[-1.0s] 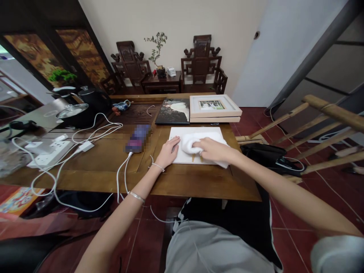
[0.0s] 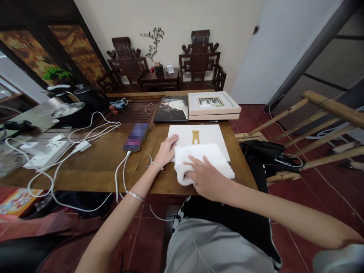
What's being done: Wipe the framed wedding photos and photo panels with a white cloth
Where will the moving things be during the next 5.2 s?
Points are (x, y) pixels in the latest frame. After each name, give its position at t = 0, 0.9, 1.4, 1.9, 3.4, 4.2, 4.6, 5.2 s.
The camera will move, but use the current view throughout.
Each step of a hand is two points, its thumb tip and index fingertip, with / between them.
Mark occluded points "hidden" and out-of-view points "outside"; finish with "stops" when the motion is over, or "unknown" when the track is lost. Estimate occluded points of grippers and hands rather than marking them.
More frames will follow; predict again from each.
white cloth: (201, 161) (188, 149) (204, 128) (180, 124) (218, 126) (228, 157) (218, 128) (228, 155)
left hand: (175, 144)/(181, 138) (164, 134)/(172, 125) (179, 140)/(183, 140) (178, 144)/(182, 142) stops
right hand: (197, 180)/(184, 177) (183, 167)/(175, 168) (200, 135)/(190, 132) (174, 135)/(170, 137) (215, 135)/(207, 132) (232, 177)/(217, 175) (214, 131)/(208, 131) (232, 173)/(216, 172)

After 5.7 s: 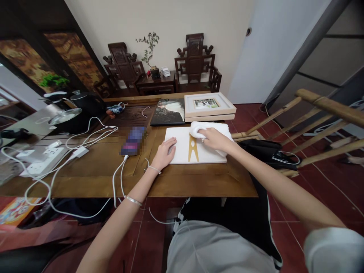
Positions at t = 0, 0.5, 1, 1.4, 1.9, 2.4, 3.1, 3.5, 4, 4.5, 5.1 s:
white cloth: (211, 132) (198, 138) (199, 148) (196, 126) (199, 153) (195, 132) (200, 143) (176, 127) (218, 129) (218, 131) (216, 140)
left hand: (175, 147)/(179, 142) (175, 147)/(179, 141) (174, 147)/(180, 141) (174, 146)/(178, 141) (174, 147)/(177, 139) (173, 142)/(175, 135) (175, 143)/(177, 138) stops
right hand: (205, 139)/(196, 137) (193, 150)/(183, 148) (195, 163)/(183, 159) (190, 132)/(186, 133) (191, 168)/(185, 167) (189, 144)/(179, 139) (195, 153)/(189, 154) (172, 133)/(168, 136) (215, 131)/(210, 127) (220, 138)/(207, 137) (214, 154)/(205, 152)

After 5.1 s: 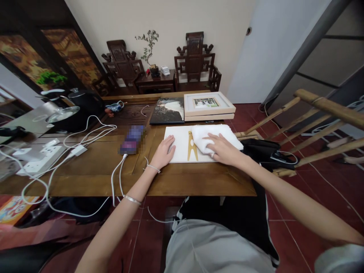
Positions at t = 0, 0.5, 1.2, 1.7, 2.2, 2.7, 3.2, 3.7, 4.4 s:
white cloth: (216, 140) (213, 128) (211, 133) (192, 151) (191, 129) (217, 132) (230, 145) (225, 140) (196, 130)
white photo panel with couple portrait: (193, 144) (193, 144) (193, 144) (193, 144) (193, 144) (193, 144) (193, 144) (194, 142) (181, 129)
right hand: (214, 153)/(205, 151) (208, 136)/(202, 135) (205, 138)/(198, 137) (184, 169)/(176, 167) (182, 136)/(177, 134) (209, 140)/(203, 138) (225, 153)/(222, 157) (215, 144)/(210, 144) (193, 149)/(187, 149)

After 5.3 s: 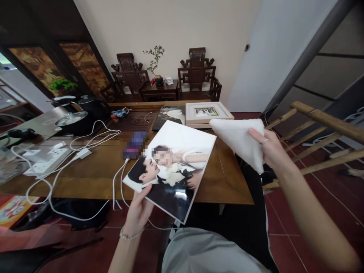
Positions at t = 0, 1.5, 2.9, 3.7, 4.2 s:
white cloth: (242, 139) (212, 161) stops
white photo panel with couple portrait: (173, 168) (161, 159) (163, 126) (170, 117) (174, 118)
dark photo panel with bride in gown: (170, 117) (167, 118) (164, 104) (171, 89) (170, 105)
left hand: (151, 184)/(147, 170) (154, 172)/(150, 165) (159, 133)/(159, 129) (171, 127)/(170, 125) (179, 125)/(168, 113)
right hand: (245, 130)/(244, 137) (175, 131)/(173, 126) (177, 108)/(171, 106) (189, 98)/(180, 92) (188, 115)/(179, 114)

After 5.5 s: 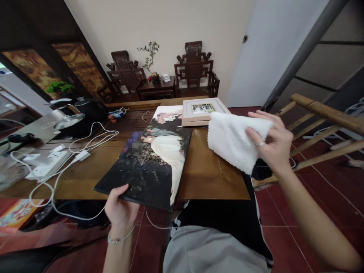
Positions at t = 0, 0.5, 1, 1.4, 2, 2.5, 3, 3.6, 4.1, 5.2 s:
white cloth: (236, 140) (248, 121) (219, 156) (216, 158) (210, 131) (217, 152) (216, 150) (212, 142) (215, 154) (218, 160)
dark photo panel with bride in gown: (152, 163) (174, 156) (188, 151) stops
right hand: (251, 128)/(246, 131) (254, 141)/(241, 137) (229, 173)/(214, 175) (221, 173)/(209, 176) (215, 139)/(203, 135) (225, 168)/(207, 165) (225, 164)/(210, 161) (218, 155)/(203, 152) (223, 169)/(207, 167) (225, 177)/(208, 176)

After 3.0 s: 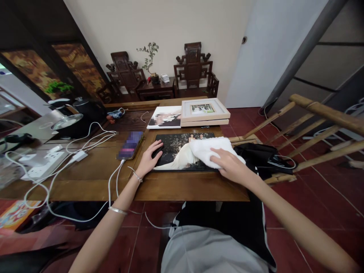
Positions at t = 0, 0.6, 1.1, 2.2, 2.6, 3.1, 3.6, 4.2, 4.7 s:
white cloth: (216, 151) (211, 143) (214, 154) (216, 161) (205, 133) (214, 150) (206, 151) (197, 138) (197, 160)
right hand: (224, 165)/(209, 162) (217, 156)/(202, 153) (222, 170)/(205, 168) (224, 178)/(207, 177) (210, 141)/(197, 139) (221, 163)/(206, 161) (212, 164)/(196, 162) (198, 149)/(186, 147) (199, 173)/(184, 173)

